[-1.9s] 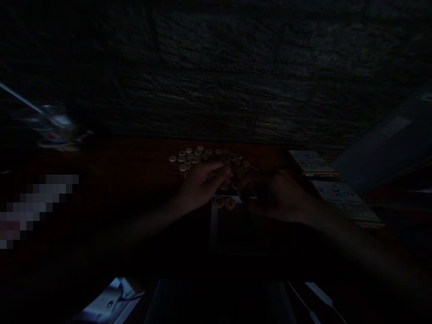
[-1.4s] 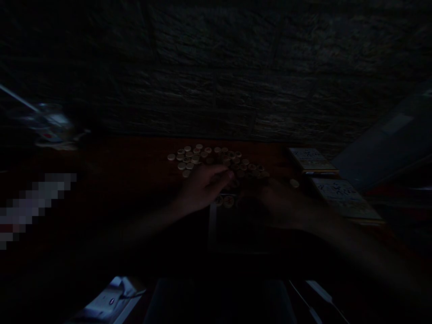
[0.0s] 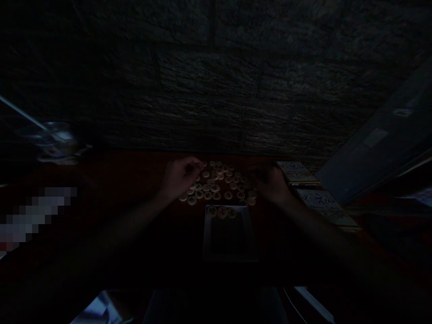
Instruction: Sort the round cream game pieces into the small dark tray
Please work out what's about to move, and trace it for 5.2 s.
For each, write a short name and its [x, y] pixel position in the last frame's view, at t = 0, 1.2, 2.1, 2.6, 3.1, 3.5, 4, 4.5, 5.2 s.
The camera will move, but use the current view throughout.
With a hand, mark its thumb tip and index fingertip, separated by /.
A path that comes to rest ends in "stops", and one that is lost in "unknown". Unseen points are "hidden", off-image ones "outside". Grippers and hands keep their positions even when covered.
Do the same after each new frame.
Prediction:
round cream game piece: hidden hidden hidden [193, 183] [204, 172] [218, 177] [228, 184] stops
left hand: [201, 166]/[204, 167] [199, 172]/[204, 170] [195, 172]/[199, 169] [198, 188]/[203, 187] [206, 173]/[208, 171] [221, 177]/[221, 170] [229, 187]/[229, 179] [233, 194]/[232, 185] [234, 188]/[233, 179]
right hand: [252, 174]/[245, 172] [254, 175]/[246, 174] [251, 174]/[245, 178] [250, 176]/[244, 179] [248, 176]/[243, 179] [237, 186]/[229, 185] [232, 188]/[229, 183] [229, 188]/[229, 191] [234, 187]/[231, 184]

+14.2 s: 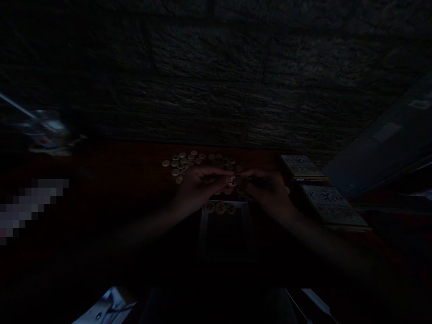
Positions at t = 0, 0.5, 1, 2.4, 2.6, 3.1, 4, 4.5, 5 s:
left hand: [233, 179]/[234, 174] [238, 189]/[237, 181] [237, 191]/[239, 177] [236, 188]/[236, 178] [237, 189]/[236, 176] [232, 179]/[233, 174] [237, 185]/[235, 174] [235, 180]/[233, 173] [240, 185]/[237, 175]

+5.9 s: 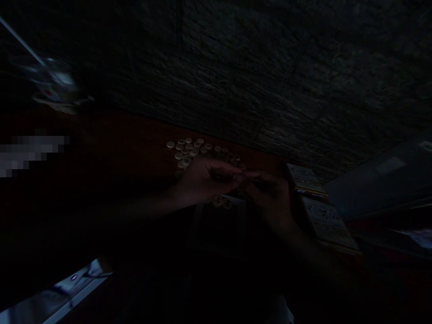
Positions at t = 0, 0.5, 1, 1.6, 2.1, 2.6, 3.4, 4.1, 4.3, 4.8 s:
left hand: [241, 185]/[244, 175] [241, 181]/[241, 169] [237, 171]/[237, 165] [240, 179]/[239, 170] [240, 174]/[240, 167] [241, 176]/[242, 171] [240, 180]/[240, 173] [240, 183]/[239, 177] stops
right hand: [238, 178]/[239, 177] [236, 180]/[240, 172] [238, 177]/[238, 167] [234, 184]/[237, 170] [236, 184]/[239, 171] [237, 186]/[239, 171] [236, 187]/[237, 171] [236, 188]/[237, 171] [237, 187]/[237, 173] [237, 187]/[237, 174]

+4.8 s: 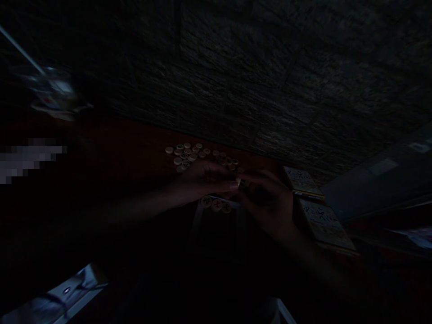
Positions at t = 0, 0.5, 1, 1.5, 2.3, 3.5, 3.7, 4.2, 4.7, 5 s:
left hand: [239, 186]/[239, 183] [239, 187]/[240, 185] [239, 188]/[240, 184] [239, 188]/[240, 183] [240, 190]/[240, 184] [240, 190]/[240, 184] [239, 187]/[240, 177] stops
right hand: [236, 191]/[236, 178] [236, 191]/[236, 178] [236, 192]/[237, 178] [235, 192]/[237, 176] [236, 192]/[236, 178] [236, 191]/[236, 178] [236, 190]/[238, 176] [238, 186]/[239, 178] [241, 181]/[240, 177] [238, 184]/[239, 178]

